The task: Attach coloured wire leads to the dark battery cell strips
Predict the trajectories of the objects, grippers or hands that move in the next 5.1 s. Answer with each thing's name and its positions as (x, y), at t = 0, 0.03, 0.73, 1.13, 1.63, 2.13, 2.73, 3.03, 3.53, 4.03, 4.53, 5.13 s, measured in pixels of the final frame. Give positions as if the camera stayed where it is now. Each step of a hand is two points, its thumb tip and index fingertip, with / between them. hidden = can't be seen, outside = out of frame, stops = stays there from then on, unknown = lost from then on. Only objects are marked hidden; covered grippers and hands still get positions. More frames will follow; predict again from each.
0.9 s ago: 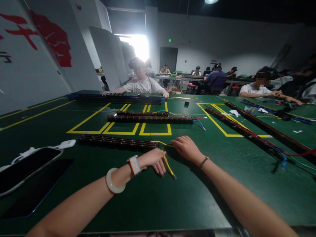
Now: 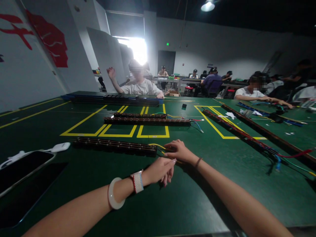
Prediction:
yellow wire leads: (162, 149) (162, 149) (160, 148) (157, 150) (164, 151) (169, 158) (164, 162) (163, 164) (164, 164) (164, 151) (165, 151) (155, 149)
left hand: (177, 160)/(172, 175) (176, 160)/(172, 175) (167, 152)/(171, 154) (164, 152)/(167, 154) (164, 150)/(169, 154) (165, 153)/(168, 155) (164, 153)/(167, 159) (165, 155)/(162, 164) (167, 156)/(163, 162) (170, 156)/(166, 167) (166, 151)/(169, 165) (162, 148)/(168, 151)
right hand: (165, 155)/(165, 148) (165, 155)/(165, 148) (169, 155)/(164, 150) (166, 162)/(163, 155) (173, 150)/(166, 147) (169, 151)/(163, 147) (173, 148)/(168, 146) (171, 150)/(167, 147) (165, 166)/(164, 146) (168, 156)/(167, 149) (167, 155)/(166, 153) (168, 158)/(165, 155)

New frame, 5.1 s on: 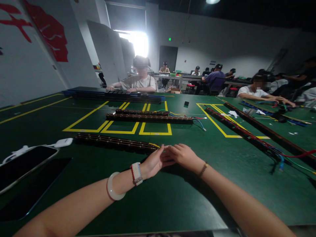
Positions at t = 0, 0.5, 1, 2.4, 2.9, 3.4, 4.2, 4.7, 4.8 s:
yellow wire leads: (157, 146) (158, 147) (165, 149) (169, 159) (165, 160) (165, 147) (164, 145) (158, 145) (159, 145)
left hand: (165, 146)/(171, 149) (164, 146)/(171, 149) (164, 145)/(171, 150) (173, 155)/(171, 161) (169, 157)/(162, 162) (174, 166)/(168, 174) (171, 151)/(175, 161) (165, 146)/(168, 150) (165, 147)/(167, 150)
right hand: (170, 155)/(167, 153) (170, 159)/(169, 154) (174, 154)/(174, 155) (174, 145)/(170, 142) (172, 146)/(168, 144) (167, 157)/(166, 140) (171, 149)/(167, 147) (170, 155)/(166, 152) (167, 157)/(166, 153)

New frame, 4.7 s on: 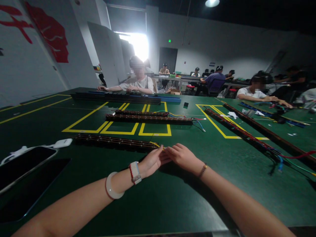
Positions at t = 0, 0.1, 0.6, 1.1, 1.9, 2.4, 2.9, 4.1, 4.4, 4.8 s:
yellow wire leads: (157, 145) (158, 146) (165, 150) (167, 158) (165, 160) (166, 161) (163, 146) (161, 147) (156, 147) (157, 147)
left hand: (164, 147)/(168, 151) (164, 148)/(166, 151) (164, 145)/(169, 150) (164, 148)/(166, 152) (167, 152)/(165, 161) (170, 156)/(164, 162) (176, 163)/(172, 167) (166, 150)/(171, 151) (164, 146)/(169, 151) (166, 149)/(168, 151)
right hand: (169, 156)/(166, 153) (167, 158)/(165, 154) (171, 154)/(174, 156) (175, 145)/(168, 141) (171, 148)/(165, 145) (171, 148)/(166, 145) (167, 149)/(167, 144) (169, 154)/(164, 148) (168, 157)/(163, 152) (167, 157)/(163, 152)

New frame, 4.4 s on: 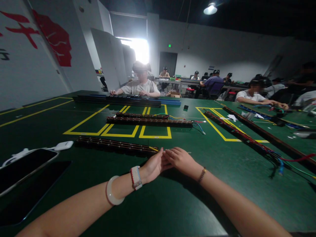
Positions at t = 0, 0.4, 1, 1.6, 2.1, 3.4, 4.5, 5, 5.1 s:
yellow wire leads: (157, 149) (157, 150) (165, 153) (170, 157) (170, 158) (168, 164) (166, 151) (158, 149) (157, 149)
left hand: (164, 149)/(170, 153) (166, 151)/(168, 154) (165, 148)/(171, 154) (167, 152)/(171, 156) (166, 151)/(171, 157) (171, 158)/(166, 171) (167, 152)/(171, 160) (165, 149)/(170, 153) (165, 149)/(168, 154)
right hand: (168, 160)/(163, 155) (168, 160)/(163, 155) (173, 159)/(173, 158) (173, 150)/(169, 149) (172, 153)/(168, 149) (167, 162)/(165, 147) (169, 154)/(166, 155) (170, 157)/(164, 151) (169, 158)/(163, 153)

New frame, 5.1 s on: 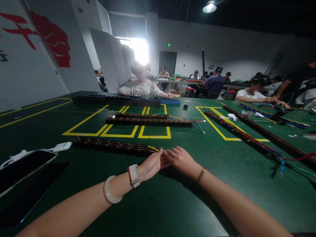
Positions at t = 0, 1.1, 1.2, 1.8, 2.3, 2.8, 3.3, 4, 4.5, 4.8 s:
yellow wire leads: (157, 149) (164, 153) (164, 152) (165, 162) (166, 162) (165, 164) (165, 166) (169, 162) (164, 151) (166, 151)
left hand: (164, 149)/(167, 154) (162, 147)/(169, 153) (162, 146)/(169, 154) (163, 151)/(163, 155) (163, 151)/(164, 155) (166, 157)/(167, 161) (166, 158)/(161, 165) (171, 161)/(167, 165) (173, 167)/(168, 173) (173, 162)/(169, 173)
right hand: (169, 159)/(163, 153) (171, 159)/(171, 160) (172, 155)/(172, 157) (174, 150)/(168, 146) (171, 152)/(167, 149) (171, 150)/(167, 147) (170, 151)/(166, 148) (169, 151)/(166, 149) (167, 156)/(167, 153) (168, 155)/(166, 154)

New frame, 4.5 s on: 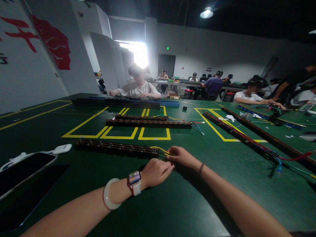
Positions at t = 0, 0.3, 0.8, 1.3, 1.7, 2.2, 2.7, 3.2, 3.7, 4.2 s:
yellow wire leads: (164, 152) (166, 152) (157, 149) (156, 150) (157, 151) (168, 157) (164, 164) (167, 163) (166, 165) (154, 148)
left hand: (173, 168)/(169, 174) (174, 163)/(170, 174) (165, 151)/(169, 156) (164, 152)/(166, 156) (164, 151)/(169, 156) (165, 152)/(169, 156) (163, 153)/(163, 158) (168, 157)/(168, 162) (170, 160)/(163, 171) (177, 181)/(169, 184)
right hand: (167, 158)/(167, 154) (168, 156)/(166, 156) (168, 159)/(166, 157) (166, 163)/(164, 159) (168, 163)/(165, 159) (172, 150)/(167, 150) (170, 152)/(165, 151) (171, 151)/(165, 149) (170, 151)/(165, 150) (156, 157)/(157, 146)

